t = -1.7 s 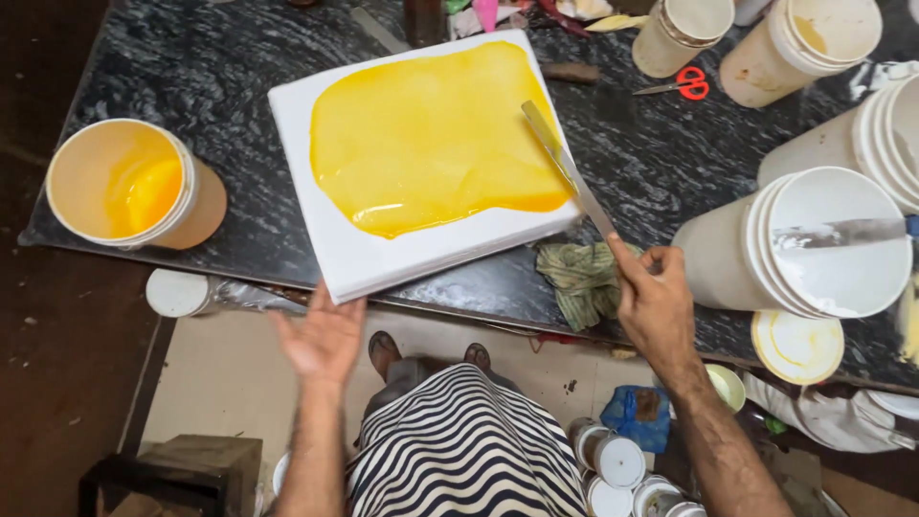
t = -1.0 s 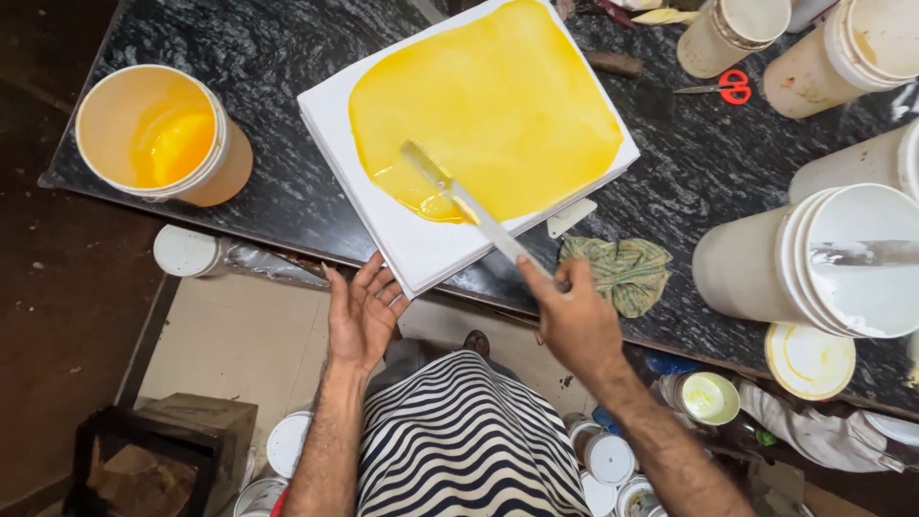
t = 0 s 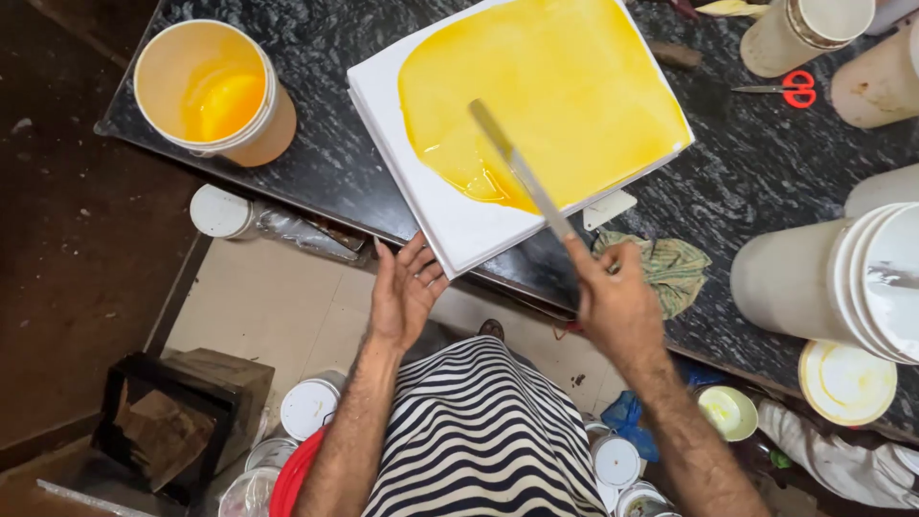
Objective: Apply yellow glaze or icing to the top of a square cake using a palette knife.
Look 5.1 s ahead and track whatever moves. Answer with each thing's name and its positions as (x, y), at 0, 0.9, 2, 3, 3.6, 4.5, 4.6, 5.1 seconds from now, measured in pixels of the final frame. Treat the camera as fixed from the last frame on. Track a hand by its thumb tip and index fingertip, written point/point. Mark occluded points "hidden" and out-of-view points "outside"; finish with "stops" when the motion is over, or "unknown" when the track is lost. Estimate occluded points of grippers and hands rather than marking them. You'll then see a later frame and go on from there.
long palette knife with black handle: (534, 190) (622, 124) (604, 168) (651, 205) (515, 222) (532, 213) (518, 224) (630, 193)
left hand: (377, 247)/(432, 230) (372, 249)/(432, 235) (418, 270)/(437, 238) (363, 230)/(429, 225) (415, 250)/(465, 242) (466, 277)/(478, 239) (481, 279)/(487, 239) (433, 245)/(459, 229)
right hand: (581, 279)/(569, 238) (648, 210)/(643, 173) (643, 256)/(638, 220) (666, 302)/(669, 263) (564, 315)/(556, 270) (584, 302)/(572, 261) (575, 319)/(558, 272) (658, 295)/(657, 249)

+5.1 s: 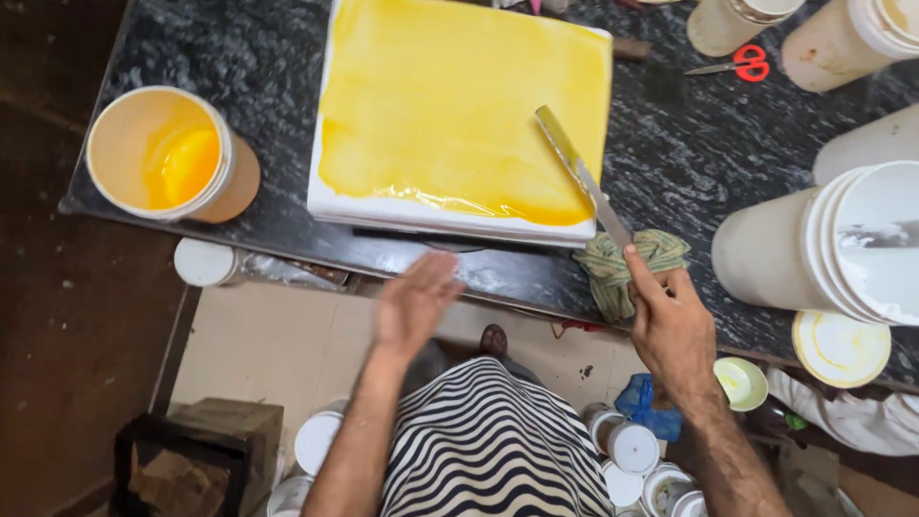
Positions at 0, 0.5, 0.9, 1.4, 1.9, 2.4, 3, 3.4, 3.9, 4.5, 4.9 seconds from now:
rectangular cake with yellow glaze: (462, 118) (459, 141) (456, 136) (448, 136) (453, 130) (461, 127) (453, 141) (463, 137) (457, 139) (507, 134) (507, 134)
long palette knife with black handle: (595, 195) (606, 174) (474, 230) (524, 208) (586, 139) (502, 263) (618, 222) (536, 247) (397, 201) (229, 144) (290, 216)
left hand: (410, 270)/(436, 249) (318, 288)/(390, 266) (345, 298)/(407, 272) (342, 297)/(408, 272) (375, 296)/(409, 271) (473, 325)/(472, 279) (333, 293)/(403, 273) (384, 297)/(444, 279) (371, 296)/(424, 281) (164, 201)/(167, 197) (168, 187)/(165, 179)
right hand: (636, 293)/(628, 249) (636, 260)/(630, 225) (541, 307)/(518, 269) (572, 308)/(553, 257) (619, 224)/(612, 186) (577, 335)/(540, 290) (647, 316)/(642, 278) (588, 332)/(575, 292) (580, 386)/(559, 343) (308, 221)/(293, 182) (351, 284)/(315, 243)

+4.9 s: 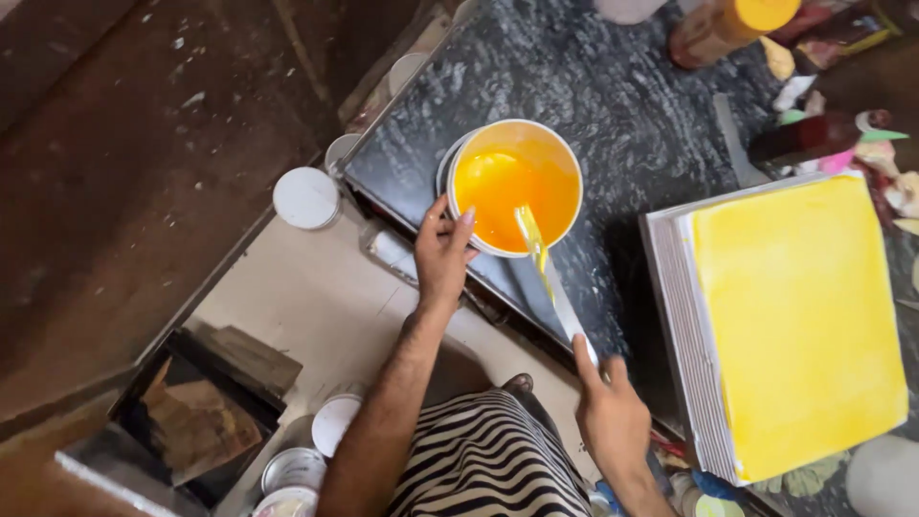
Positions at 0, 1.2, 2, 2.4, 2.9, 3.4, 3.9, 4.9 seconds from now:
rectangular cake with yellow glaze: (790, 323) (790, 323) (760, 307) (783, 333) (777, 338) (781, 334) (771, 329) (786, 329)
long palette knife with black handle: (557, 293) (578, 375) outside outside (766, 379) (780, 365) outside (738, 382)
left hand: (468, 216)/(451, 196) (449, 227)/(432, 212) (687, 449)/(666, 404) (579, 369)/(621, 356) (606, 393)/(615, 370) (616, 396)/(627, 371) (610, 387)/(621, 366) (619, 385)/(624, 362)
right hand: (593, 390)/(580, 336) (615, 436)/(597, 434) outside outside (789, 495)/(789, 451) (800, 477)/(797, 430) (918, 436)/outside (775, 478)/(763, 433)

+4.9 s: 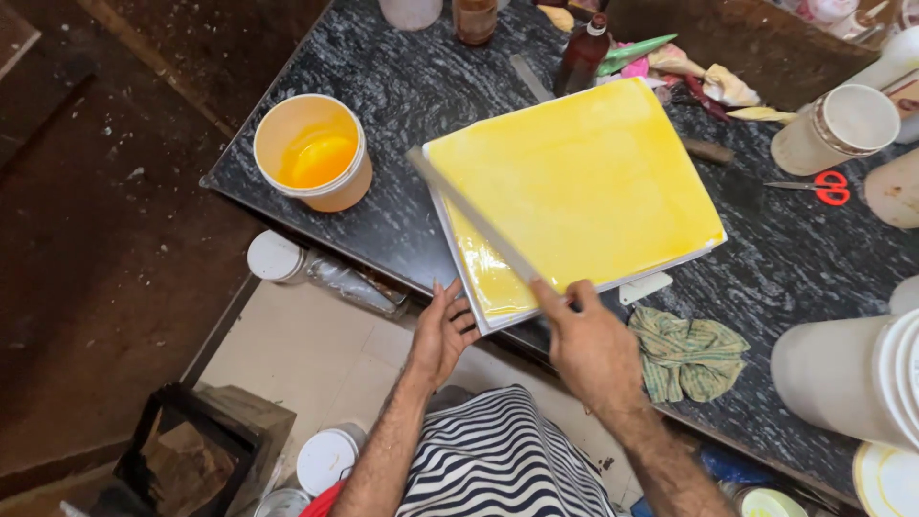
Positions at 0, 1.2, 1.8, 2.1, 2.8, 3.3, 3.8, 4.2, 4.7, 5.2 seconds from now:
long palette knife with black handle: (495, 241) (489, 229) (694, 201) (630, 212) (553, 235) (681, 239) (513, 279) (675, 268) (613, 278) (575, 311)
left hand: (435, 288)/(466, 279) (430, 283)/(465, 278) (420, 281)/(456, 276) (424, 282)/(458, 278) (423, 279)/(460, 275) (420, 279)/(459, 275) (420, 275)/(459, 272) (407, 273)/(451, 273) stops
right hand: (554, 318)/(537, 282) (552, 316)/(531, 275) (711, 293)/(715, 263) (663, 303)/(660, 272) (598, 346)/(587, 303) (706, 341)/(704, 305) (578, 363)/(558, 327) (691, 380)/(689, 339) (652, 384)/(647, 341) (625, 424)/(611, 381)

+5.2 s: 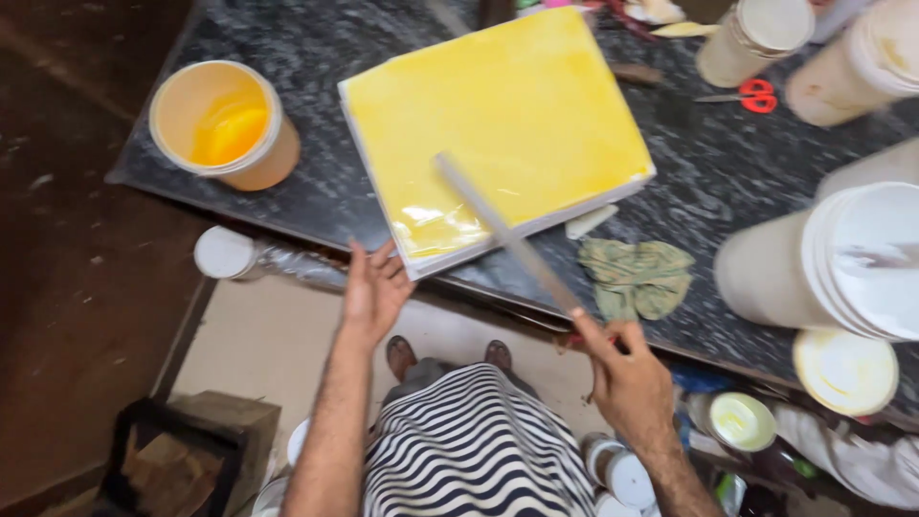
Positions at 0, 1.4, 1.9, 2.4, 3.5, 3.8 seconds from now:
long palette knife with black handle: (526, 256) (480, 327) (247, 172) (264, 170) (712, 286) (692, 272)
plastic tub of yellow glaze: (224, 125) (224, 125) (224, 125) (220, 94) (231, 113) (241, 112)
left hand: (351, 242)/(403, 237) (355, 245)/(407, 239) (188, 205)/(205, 201) (204, 141)/(187, 130) (239, 211)/(248, 172) (402, 327)/(410, 294)
right hand: (586, 356)/(568, 318) (580, 402)/(554, 363) (337, 278)/(324, 216) (336, 272)/(324, 214) (672, 353)/(693, 328) (668, 296)/(679, 276)

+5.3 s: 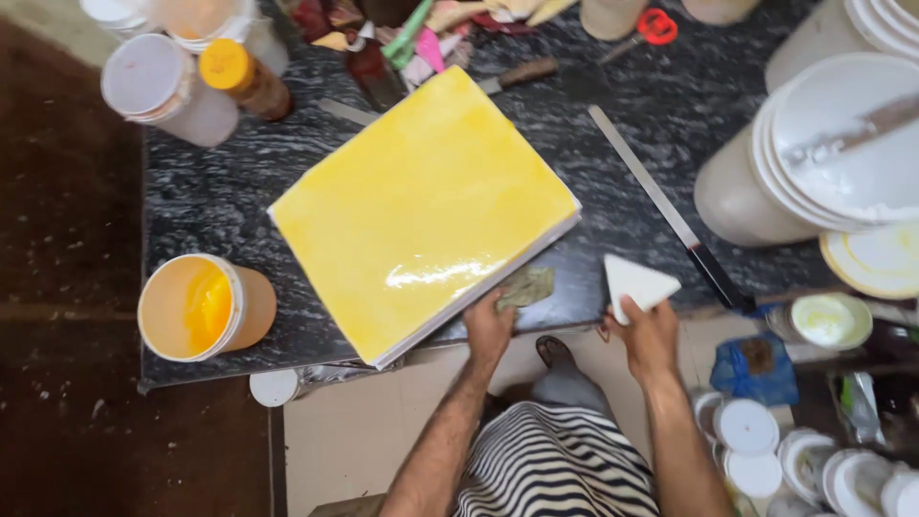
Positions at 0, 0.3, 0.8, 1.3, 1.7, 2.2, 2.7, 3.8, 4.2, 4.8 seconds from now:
rectangular cake with yellow glaze: (424, 215) (424, 215) (417, 208) (420, 198) (418, 200) (414, 221) (424, 197) (397, 208) (408, 195) (417, 182)
green striped cloth: (526, 287) (536, 274) (582, 200) stops
white triangular cake scraper: (636, 286) (662, 246) (575, 92) (563, 171) (656, 218) (600, 91) (511, 76) (655, 143) (558, 80) (576, 232)
left hand: (510, 307)/(504, 289) (516, 312)/(483, 276) (510, 341)/(471, 298) (538, 329)/(499, 283) (512, 338)/(488, 314) (391, 411)/(422, 349) (429, 358)/(457, 311) (372, 397)/(399, 339) (440, 329)/(467, 291) (478, 301)/(506, 265)
right hand: (622, 298)/(630, 285) (654, 275)/(656, 267) (580, 139)/(576, 128) (574, 229)/(572, 206) (672, 276)/(668, 261) (613, 145)/(608, 138) (521, 127)/(517, 105) (671, 197)/(669, 185) (568, 133)/(569, 114) (591, 284)/(590, 262)

